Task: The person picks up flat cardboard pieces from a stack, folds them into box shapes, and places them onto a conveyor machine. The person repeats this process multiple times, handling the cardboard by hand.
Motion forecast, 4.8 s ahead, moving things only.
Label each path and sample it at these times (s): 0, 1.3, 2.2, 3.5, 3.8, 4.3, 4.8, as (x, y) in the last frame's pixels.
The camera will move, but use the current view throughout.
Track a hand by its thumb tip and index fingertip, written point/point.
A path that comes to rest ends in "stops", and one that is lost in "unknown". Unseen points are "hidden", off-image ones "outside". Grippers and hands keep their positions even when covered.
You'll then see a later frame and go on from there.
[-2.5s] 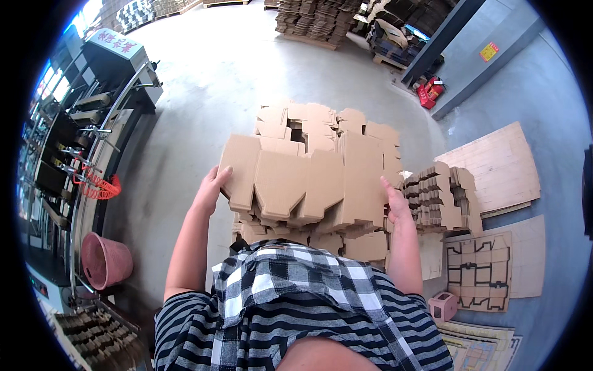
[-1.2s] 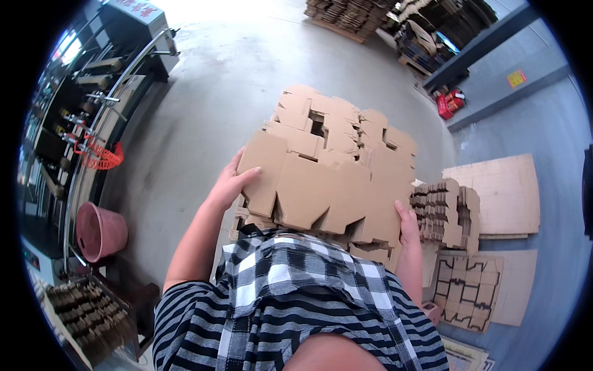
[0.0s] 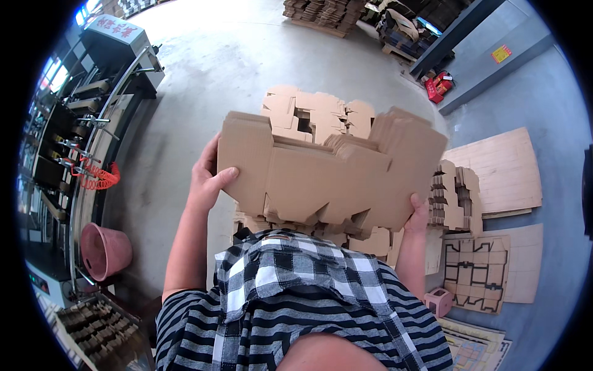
left hand: (237, 172)/(224, 134) (244, 201)/(224, 139) (321, 217)/(326, 143) (337, 207)/(356, 163) (337, 206)/(354, 165) (332, 206)/(351, 166) (338, 206)/(353, 168)
right hand: (411, 197)/(410, 181) (391, 214)/(398, 194) (389, 215)/(396, 194) (386, 219)/(394, 198) (386, 222)/(394, 199) (387, 218)/(395, 198) (389, 223)/(397, 201)

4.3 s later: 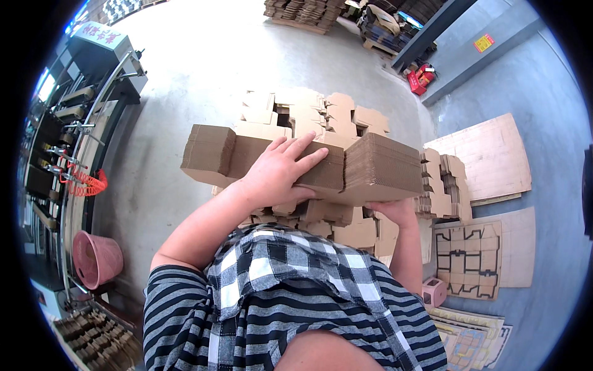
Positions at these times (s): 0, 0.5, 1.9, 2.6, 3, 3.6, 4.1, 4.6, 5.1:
left hand: (308, 192)/(324, 149) (314, 192)/(326, 152) (297, 194)/(297, 141) stops
right hand: (368, 205)/(375, 184) (370, 208)/(377, 186) (375, 161)/(390, 161) (399, 158)/(410, 162) (383, 161)/(389, 162) (405, 190)/(408, 188) (382, 191)/(387, 186) (404, 179)/(407, 175) (386, 182)/(388, 176)

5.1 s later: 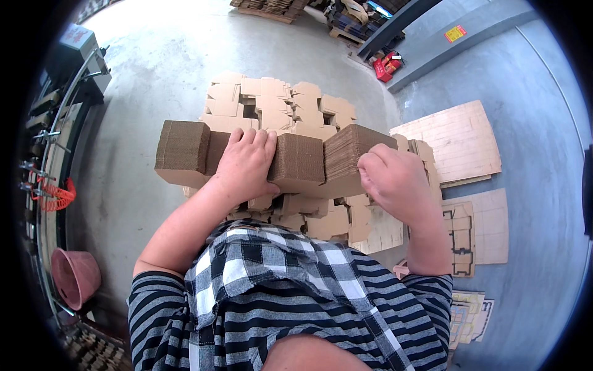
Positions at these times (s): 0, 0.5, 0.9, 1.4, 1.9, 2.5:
right hand: (366, 174)/(368, 168) (346, 193)/(341, 168) (400, 211)/(421, 178) (336, 194)/(344, 170) (337, 194)/(341, 174) (343, 193)/(349, 176)

